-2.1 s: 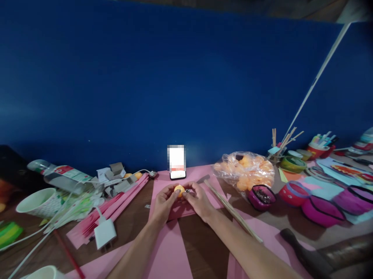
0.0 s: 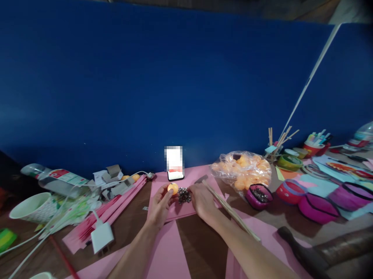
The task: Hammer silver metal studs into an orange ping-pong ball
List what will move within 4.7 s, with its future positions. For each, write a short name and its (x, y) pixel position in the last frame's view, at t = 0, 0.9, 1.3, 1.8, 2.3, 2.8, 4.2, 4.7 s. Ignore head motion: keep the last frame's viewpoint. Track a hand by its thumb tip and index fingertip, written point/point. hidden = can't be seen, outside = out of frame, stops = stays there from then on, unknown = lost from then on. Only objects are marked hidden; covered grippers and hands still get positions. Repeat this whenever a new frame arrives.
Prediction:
left hand: (172, 190)/(173, 184) (173, 191)/(173, 184) (174, 191)/(174, 184) (175, 191)/(173, 180) (178, 193)/(176, 182) stops
right hand: (192, 192)/(190, 194) (191, 192)/(189, 191) (190, 190)/(189, 190) (187, 187)/(185, 191) (185, 188)/(184, 188) (184, 190)/(184, 192) (184, 191)/(183, 193) (183, 193)/(183, 195)

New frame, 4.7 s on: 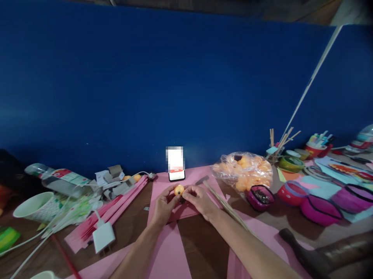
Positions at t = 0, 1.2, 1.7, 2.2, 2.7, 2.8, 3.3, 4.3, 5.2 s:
right hand: (184, 194)/(184, 196) (185, 194)/(187, 194) (185, 194)/(187, 193) (185, 191)/(185, 189) (182, 197)/(182, 190) (182, 197)/(182, 188) (182, 197)/(183, 189) (181, 200)/(180, 190) outside/(76, 278)

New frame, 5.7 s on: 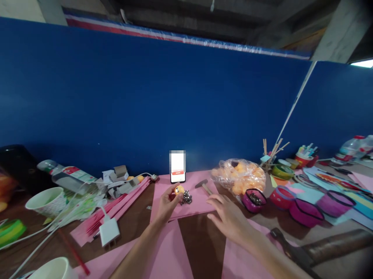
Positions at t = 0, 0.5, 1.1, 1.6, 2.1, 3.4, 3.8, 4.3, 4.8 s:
small hammer with light wooden handle: (211, 194) (220, 203) (202, 207) (203, 205) (200, 207) (202, 204) (208, 198) (222, 200) (223, 201)
right hand: (213, 211)/(207, 202) (227, 207)/(216, 194) (214, 221)/(203, 207) (214, 219)/(203, 207) (211, 220)/(201, 208) (211, 217)/(202, 206) (219, 210)/(210, 196) (228, 205)/(220, 195) (228, 206)/(221, 196)

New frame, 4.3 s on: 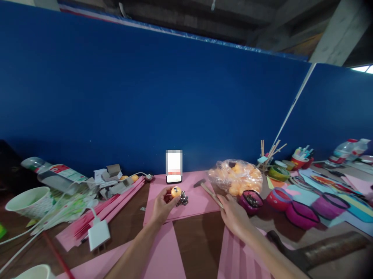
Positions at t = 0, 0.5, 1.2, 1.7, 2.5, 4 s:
small hammer with light wooden handle: (219, 202) (220, 204) (220, 204) (228, 205) stops
right hand: (225, 207)/(217, 196) (225, 208)/(218, 198) (226, 209)/(220, 200) (192, 188)/(188, 184) (187, 192)/(185, 195) (183, 191)/(182, 193)

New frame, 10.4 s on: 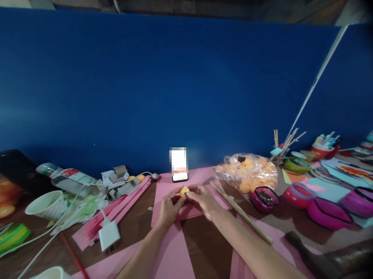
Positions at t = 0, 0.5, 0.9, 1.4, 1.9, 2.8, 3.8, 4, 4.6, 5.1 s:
right hand: (189, 193)/(189, 188) (189, 190)/(187, 188) (187, 192)/(186, 188) (187, 191)/(186, 189) (186, 193)/(185, 188) (183, 200)/(183, 191) (188, 192)/(186, 182) (187, 195)/(184, 185) stops

